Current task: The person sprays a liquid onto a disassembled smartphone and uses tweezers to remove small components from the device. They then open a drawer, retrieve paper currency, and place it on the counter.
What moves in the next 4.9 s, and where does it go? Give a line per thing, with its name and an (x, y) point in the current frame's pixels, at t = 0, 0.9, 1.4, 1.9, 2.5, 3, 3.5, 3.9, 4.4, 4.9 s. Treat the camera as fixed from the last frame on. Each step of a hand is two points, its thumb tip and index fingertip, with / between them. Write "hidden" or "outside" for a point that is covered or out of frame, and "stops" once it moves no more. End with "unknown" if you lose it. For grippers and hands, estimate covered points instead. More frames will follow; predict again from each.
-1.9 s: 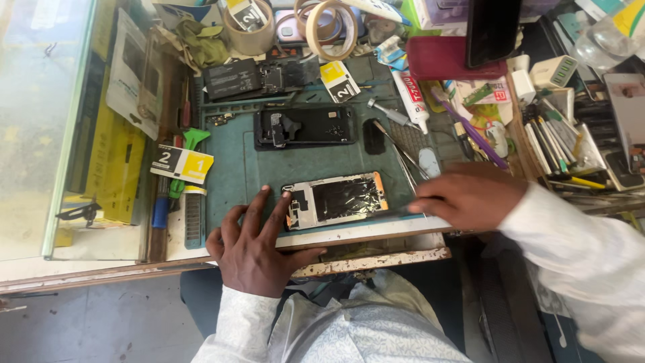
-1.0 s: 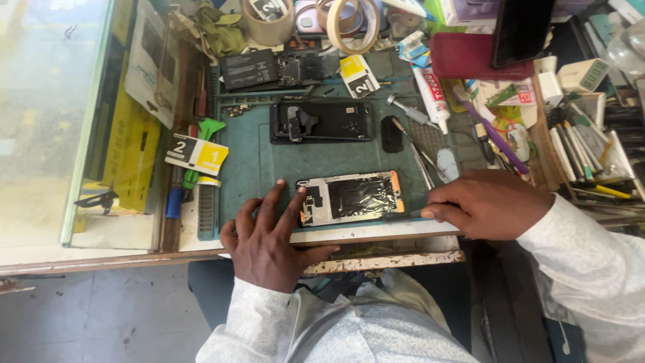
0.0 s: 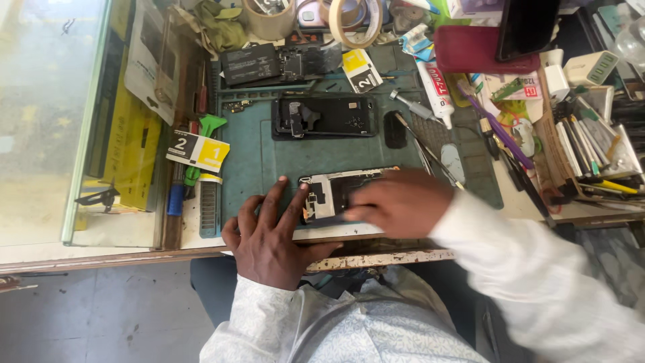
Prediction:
black cleaning brush: (343, 218) (456, 173) (408, 166) (382, 167) (383, 166) (378, 167) (399, 165) (375, 165) (469, 115) (427, 105)
left hand: (339, 248)/(303, 188) (343, 253)/(296, 185) (402, 262)/(378, 196) (400, 250)/(379, 196) (397, 249)/(377, 196) (395, 248)/(377, 195) (394, 248)/(377, 196) (393, 248)/(375, 195) (380, 237)/(383, 217) (390, 286)/(385, 278)
right hand: (354, 217)/(370, 218) (460, 181)/(460, 185) (409, 172)/(425, 171) (396, 171)/(407, 169) (385, 172)/(399, 169) (381, 172)/(393, 171) (399, 173)/(407, 171) (374, 172)/(388, 169) (478, 132)/(475, 113) (438, 127)/(433, 114)

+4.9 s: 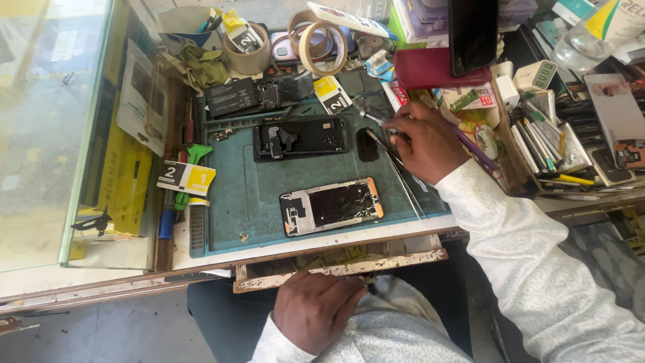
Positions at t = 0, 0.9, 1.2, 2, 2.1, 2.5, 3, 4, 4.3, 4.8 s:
silver metal tweezers: (406, 188) (423, 166) (412, 177) (405, 192) (405, 193) (405, 191) (407, 193) (407, 191) stops
left hand: (361, 294)/(356, 287) (383, 278)/(353, 204) stops
right hand: (396, 140)/(389, 129) (397, 177)/(403, 161) (381, 177)/(382, 167) (365, 188)/(365, 183) (365, 187)/(365, 183) (364, 187)/(365, 182) (365, 186)/(367, 182) (372, 186)/(371, 182) (372, 181)/(374, 179) (374, 184)/(377, 181)

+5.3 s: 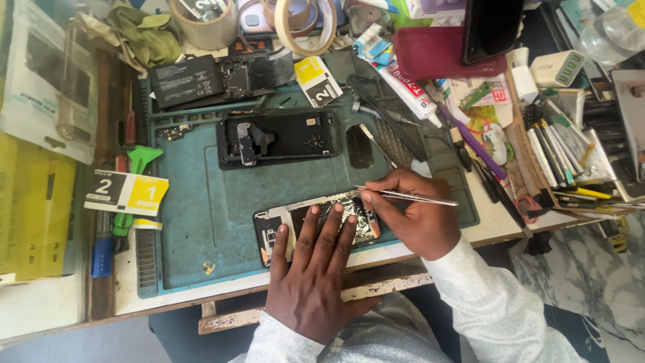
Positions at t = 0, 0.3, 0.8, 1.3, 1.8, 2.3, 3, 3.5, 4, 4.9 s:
silver metal tweezers: (406, 196) (412, 194) (411, 171) (398, 185) (397, 182) (406, 184) (374, 190) (377, 190) (354, 195) (356, 199)
left hand: (380, 304)/(349, 218) (380, 303)/(349, 216) (380, 305)/(349, 218) (381, 305)/(348, 217) (382, 304)/(350, 217) (383, 309)/(354, 221) (379, 309)/(329, 221) stops
right hand: (370, 198)/(372, 193) (374, 190)/(376, 185) (372, 185)/(375, 178) (363, 195)/(361, 183) (363, 196)/(364, 188) (372, 187)/(370, 172) (340, 200)/(342, 194) (341, 199)/(345, 193) (319, 205)/(322, 198) (318, 208)/(322, 200)

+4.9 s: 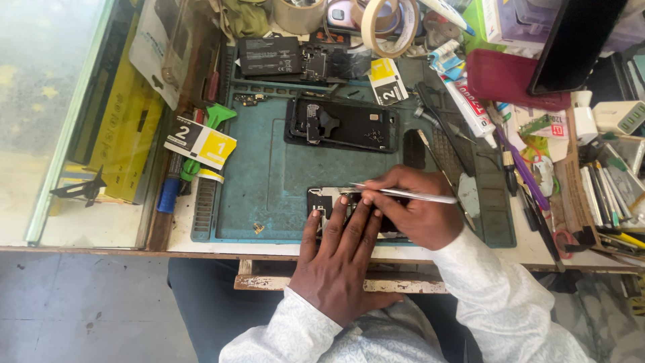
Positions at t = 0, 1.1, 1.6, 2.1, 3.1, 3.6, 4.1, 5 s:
silver metal tweezers: (404, 194) (400, 191) (391, 195) (424, 204) (385, 196) (383, 189) (381, 191) (414, 182)
left hand: (401, 301)/(372, 211) (400, 300)/(371, 212) (403, 302)/(370, 212) (366, 245)/(337, 209) (373, 263)/(334, 210) stops
right hand: (366, 195)/(371, 189) (363, 193)/(369, 187) (358, 197)/(366, 192) (385, 210)/(384, 199) (354, 199)/(354, 190) (351, 196)/(356, 188) (347, 197)/(353, 188) (372, 189)/(382, 185)

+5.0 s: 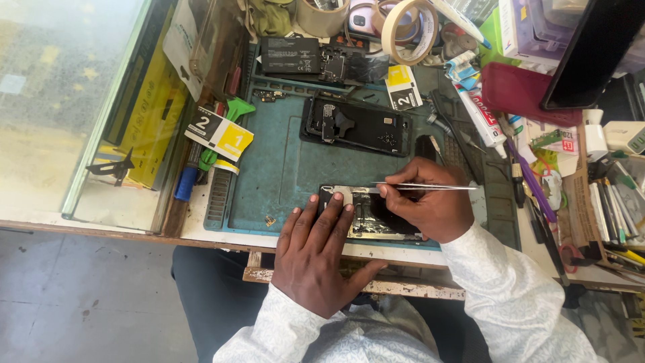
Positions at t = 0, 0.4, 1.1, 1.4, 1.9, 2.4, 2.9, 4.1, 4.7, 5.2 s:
silver metal tweezers: (424, 187) (426, 189) (419, 190) (416, 180) (396, 176) (398, 170) (400, 180) (383, 181) stops
right hand: (382, 191)/(392, 188) (383, 193)/(393, 189) (379, 191)/(390, 188) (375, 190)/(384, 186) (360, 187)/(368, 183) (358, 183)/(367, 180) (358, 186)/(368, 185) (343, 182)/(352, 182) stops

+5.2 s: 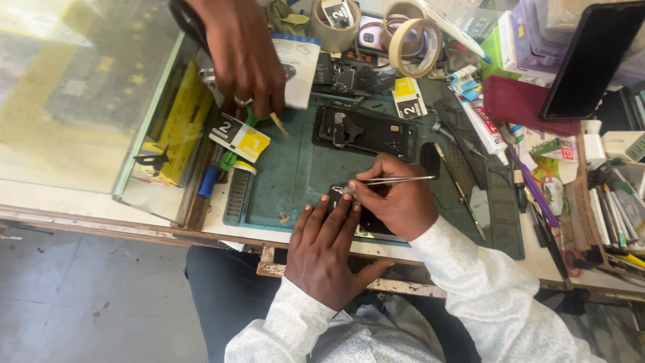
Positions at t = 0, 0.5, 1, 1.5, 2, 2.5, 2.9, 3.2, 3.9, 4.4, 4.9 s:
silver metal tweezers: (391, 180) (430, 178) (383, 193) (428, 186) (424, 196) (422, 195) (410, 195) (422, 195) (402, 188) (408, 183) (391, 182)
right hand: (352, 185)/(365, 183) (398, 174)/(391, 167) (369, 197)/(358, 188) (399, 186)/(393, 171) (393, 195)/(392, 192) (392, 195)/(391, 190) (378, 193)/(379, 190) (391, 198)/(392, 195) (374, 192)/(376, 187) (380, 191)/(384, 185) (364, 191)/(368, 185)

